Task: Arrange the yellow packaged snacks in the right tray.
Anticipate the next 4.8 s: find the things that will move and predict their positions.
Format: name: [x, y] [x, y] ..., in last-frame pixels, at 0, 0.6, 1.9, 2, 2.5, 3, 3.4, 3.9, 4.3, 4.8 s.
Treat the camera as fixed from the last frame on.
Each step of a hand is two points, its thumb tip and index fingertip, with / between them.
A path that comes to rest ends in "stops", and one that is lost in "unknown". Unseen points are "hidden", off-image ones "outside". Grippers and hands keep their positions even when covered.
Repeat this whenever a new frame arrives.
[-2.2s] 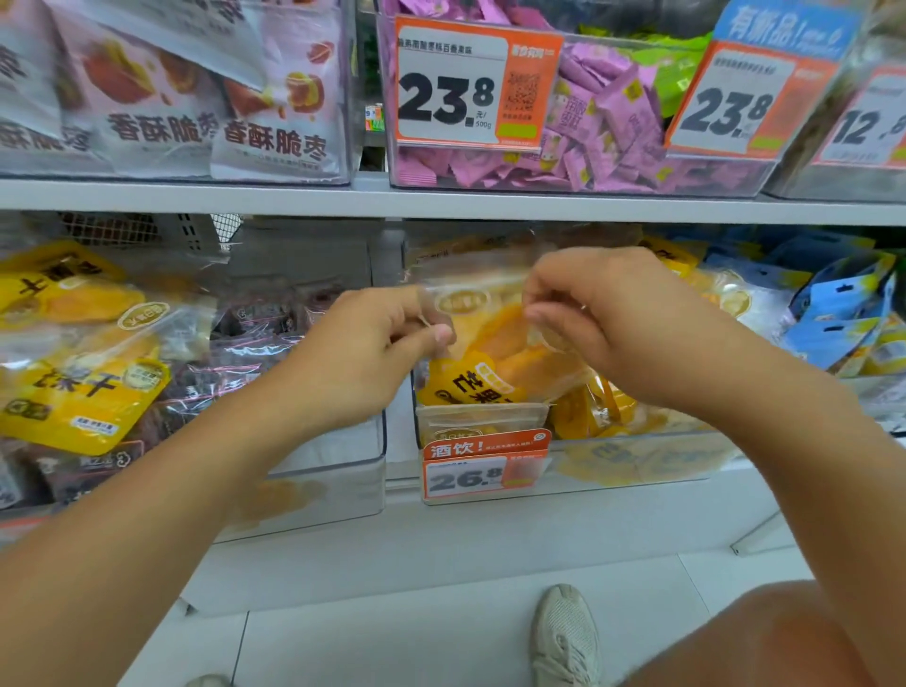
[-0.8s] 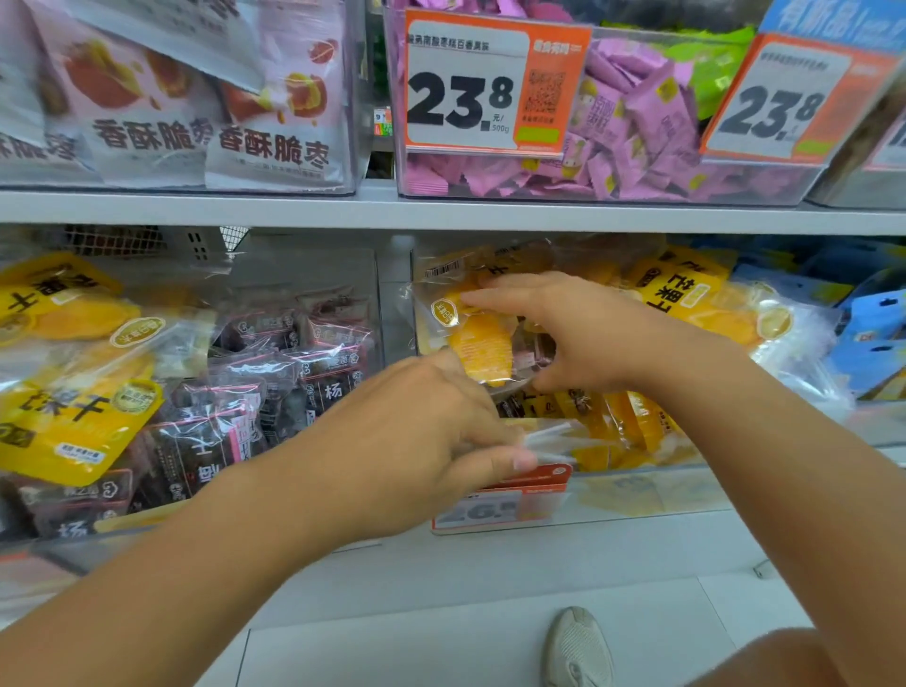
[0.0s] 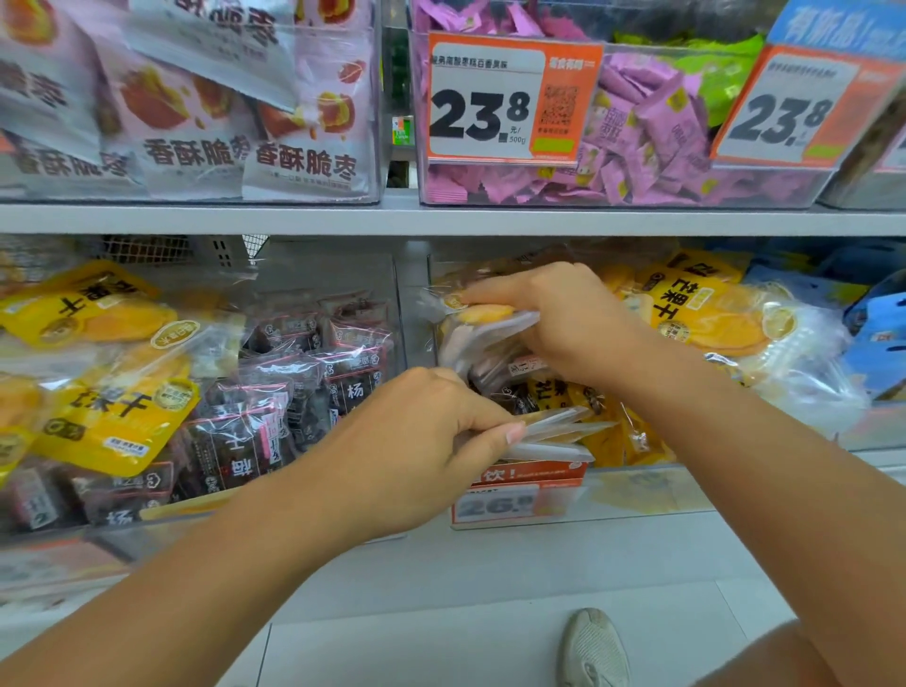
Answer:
yellow dried mango pouch: [535, 446] [531, 432] [531, 432] [531, 432] [536, 431] [554, 448] [556, 451] [564, 444] [613, 444] [566, 441]
yellow dried mango pouch: [484, 319] [599, 328] [523, 397] [518, 396] [527, 395] [561, 416] [560, 417] [563, 412] [575, 408] [559, 417]
yellow dried mango pouch: hidden hidden [590, 301] [590, 301] [590, 301] [571, 300] [558, 300] [544, 299] [574, 318] [571, 329]
left hand: [528, 415]/[490, 458] [506, 357]/[493, 310] [496, 360]/[477, 379] [494, 359]/[463, 386] [547, 407]/[547, 356] [532, 420]/[566, 374] [528, 421]/[562, 377] [554, 420]/[558, 385] [610, 414]/[574, 415] [592, 342]/[550, 308]
right hand: [507, 314]/[458, 294] [595, 338]/[581, 347] [535, 388]/[531, 404] [537, 402]/[546, 411] [518, 345]/[524, 380] [523, 379]/[472, 298] [495, 316]/[509, 323] [609, 302]/[618, 314] [655, 327]/[657, 332] [722, 346]/[717, 291]

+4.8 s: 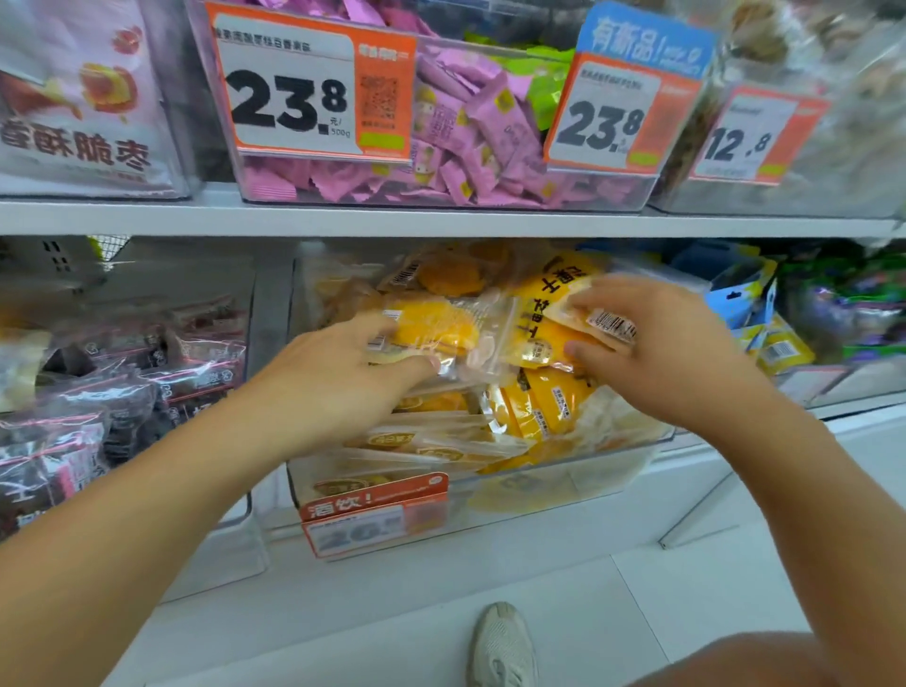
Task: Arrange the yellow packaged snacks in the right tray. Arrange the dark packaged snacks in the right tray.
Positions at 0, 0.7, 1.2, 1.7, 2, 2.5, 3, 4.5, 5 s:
yellow dried mango pouch: [396, 460] [396, 460] [435, 456] [412, 454] [399, 452] [379, 450] stops
yellow dried mango pouch: [411, 432] [411, 432] [452, 431] [441, 425] [436, 422] [429, 418] stops
yellow dried mango pouch: [432, 333] [486, 334] [477, 320] hidden hidden hidden hidden hidden hidden
yellow dried mango pouch: [616, 319] [573, 312] stops
dark bayberry snack packet: hidden hidden hidden hidden [318, 374] [335, 385] hidden [209, 323] [228, 326]
dark bayberry snack packet: [361, 366] [361, 366] [361, 366] [353, 376] [368, 366] [375, 357] [357, 351] [327, 348] [175, 293]
left hand: [442, 346]/[411, 312] [427, 361]/[437, 314] [395, 416]/[440, 423] [386, 434]/[401, 445] [391, 428]/[420, 429] [334, 418]/[352, 366] [371, 369]/[349, 310] [181, 271]/[196, 267] [199, 280]/[188, 288]
right hand: [573, 344]/[569, 291] [576, 308]/[573, 282] [486, 367]/[441, 310] [385, 398]/[346, 350] [396, 340]/[384, 345] [440, 370]/[378, 319] [360, 326]/[352, 322] [350, 366]/[359, 318] [318, 334]/[316, 319]

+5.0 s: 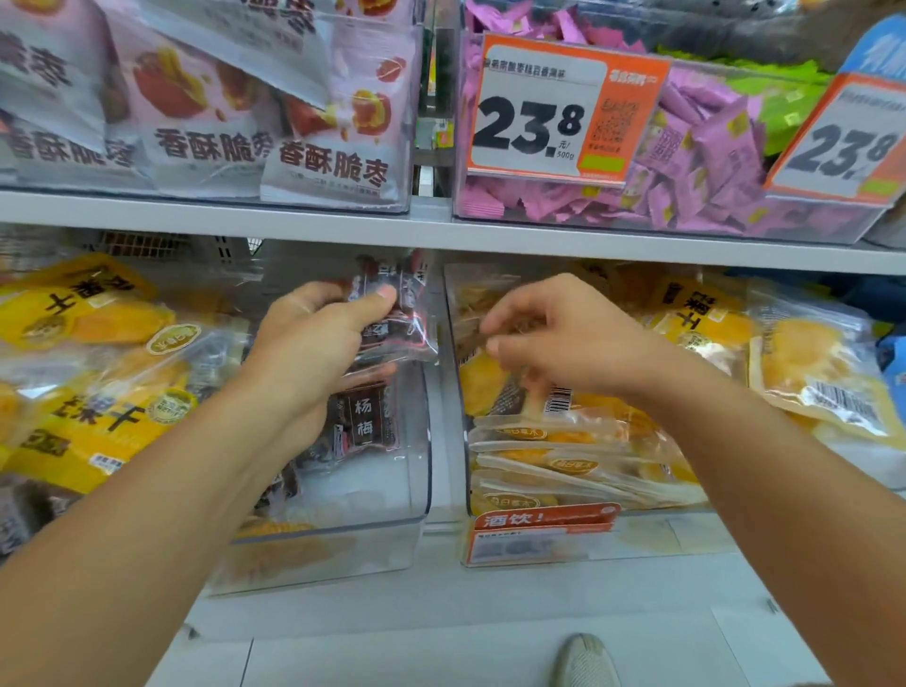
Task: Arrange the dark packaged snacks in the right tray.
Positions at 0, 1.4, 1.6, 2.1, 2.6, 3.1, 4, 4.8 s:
dark bayberry snack packet: [396, 329] [390, 337] [393, 338] [386, 348] [389, 349] [343, 352] [335, 384] [362, 426]
dark bayberry snack packet: [394, 300] [369, 303] [374, 301] [367, 309] [368, 311] [316, 309] [303, 377] [339, 426]
dark bayberry snack packet: hidden [489, 399] [494, 388] [502, 375] [489, 374] [459, 317] [339, 397] [361, 444]
left hand: [394, 287]/[373, 291] [380, 293]/[356, 297] [385, 294]/[360, 296] [373, 299]/[357, 309] [375, 300]/[358, 305] [335, 309]/[305, 283] [375, 437]/[328, 309] [376, 482]/[361, 368]
right hand: [487, 346]/[481, 330] [490, 360]/[500, 371] [493, 342]/[506, 354] [517, 322]/[522, 333] [508, 342]/[506, 362] [522, 279]/[507, 273] [347, 363]/[346, 322] [359, 456]/[340, 384]

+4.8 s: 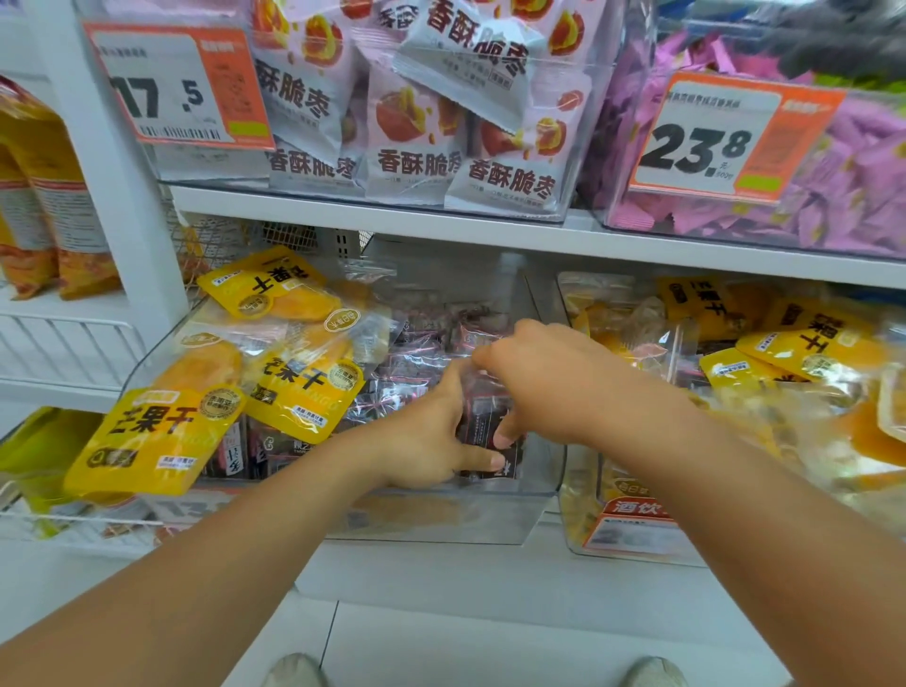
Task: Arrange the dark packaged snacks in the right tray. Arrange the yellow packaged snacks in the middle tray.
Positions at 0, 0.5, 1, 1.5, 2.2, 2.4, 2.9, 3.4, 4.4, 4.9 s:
dark bayberry snack packet: [484, 411] [471, 430] [476, 425] [488, 445] [483, 433] [476, 422] hidden hidden hidden hidden
dark bayberry snack packet: [484, 404] [471, 421] [475, 416] [483, 438] [473, 412] [471, 404] hidden hidden hidden hidden
dark bayberry snack packet: [488, 425] [471, 440] [480, 439] [491, 454] [487, 444] [482, 434] hidden hidden hidden hidden
left hand: [501, 460]/[487, 359] [390, 454]/[418, 358] [400, 456]/[416, 386] [421, 450]/[424, 367] [419, 442]/[439, 319] [434, 397]/[439, 361] [560, 427]/[546, 436] [712, 485]/[639, 436] [718, 421]/[657, 428] [690, 392]/[676, 403]
right hand: [491, 434]/[475, 370] [473, 462]/[473, 411] [488, 458]/[480, 376] [434, 430]/[461, 377] [466, 467]/[455, 348] [463, 448]/[450, 349] [587, 386]/[596, 381] [706, 457]/[681, 384] [719, 424]/[741, 439] [772, 492]/[742, 440]

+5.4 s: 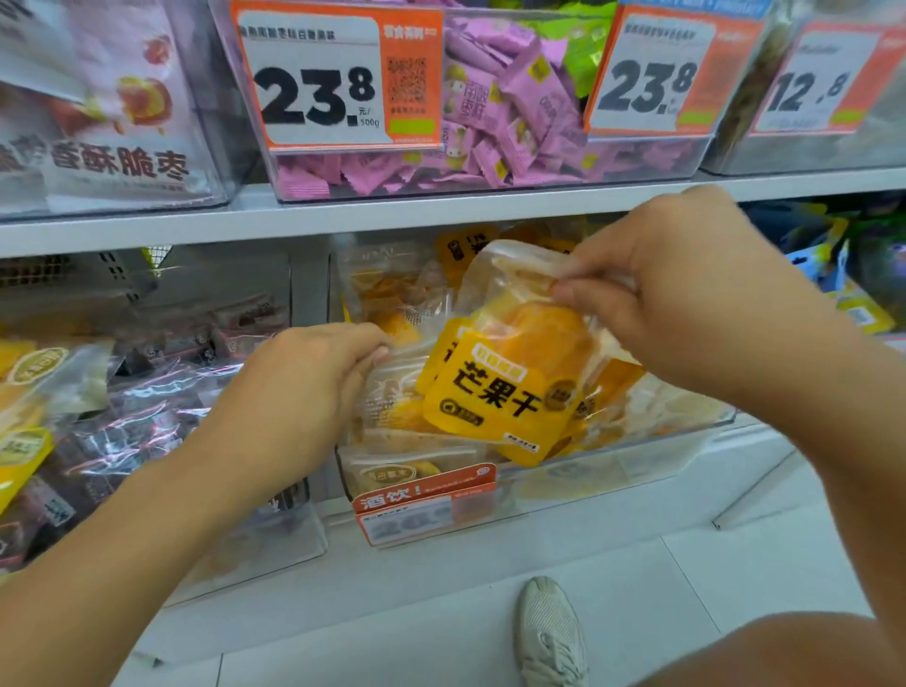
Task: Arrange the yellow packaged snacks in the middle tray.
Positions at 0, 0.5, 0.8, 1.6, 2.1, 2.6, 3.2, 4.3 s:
yellow dried mango pouch: [517, 354] [476, 307] [452, 298] [399, 332] [391, 331] [399, 337] [397, 345] [426, 357]
left hand: [380, 347]/[377, 371] [393, 382]/[397, 403] [395, 408]/[429, 387] [398, 367]/[398, 324] [367, 320]/[375, 358] [371, 340]/[382, 350] [356, 355]/[369, 367] [473, 407]/[414, 381]
right hand: [553, 281]/[554, 298] [546, 246]/[552, 280] [516, 226]/[530, 262] [436, 334]/[462, 348] [448, 269]/[482, 327] [473, 407]/[488, 409] [486, 325]/[460, 297] [441, 313]/[449, 290]

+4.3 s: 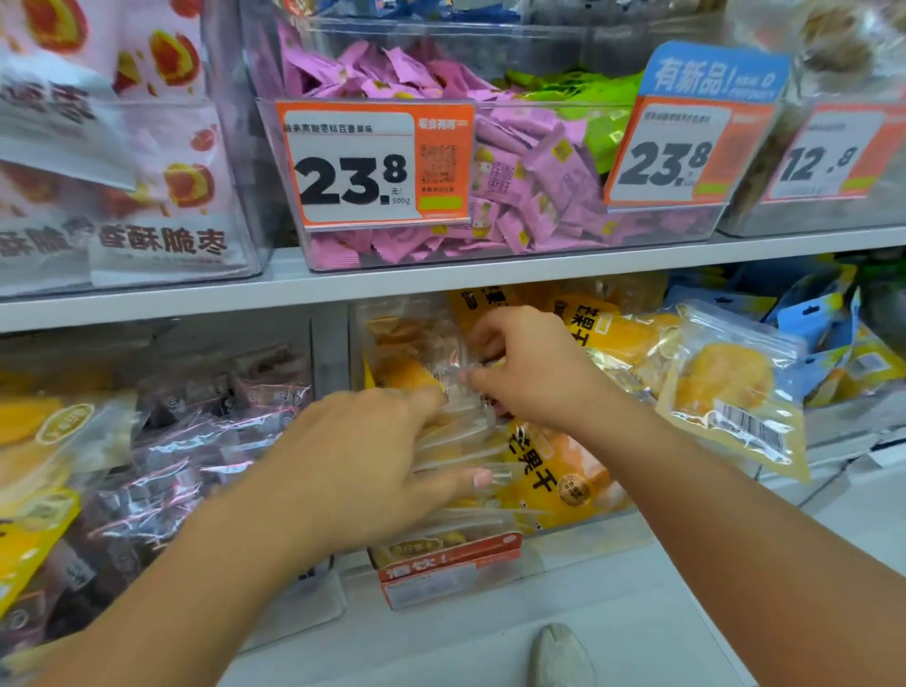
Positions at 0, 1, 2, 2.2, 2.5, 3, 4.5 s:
yellow dried mango pouch: [733, 385] [733, 385] [733, 385] [733, 385] [733, 385] [581, 395] [556, 413]
yellow dried mango pouch: [453, 425] [419, 406] [429, 420] [425, 423] [439, 416] [470, 455] [465, 417]
left hand: [501, 477]/[438, 443] [441, 421]/[413, 415] [458, 468]/[407, 456] [453, 466]/[398, 460] [496, 494]/[457, 362] [509, 508]/[449, 468] [517, 496]/[465, 368]
right hand: [461, 367]/[468, 342] [436, 337]/[417, 353] [503, 386]/[408, 359] [509, 376]/[441, 353] [653, 425]/[745, 327] [529, 466]/[507, 350] [527, 348]/[550, 353]

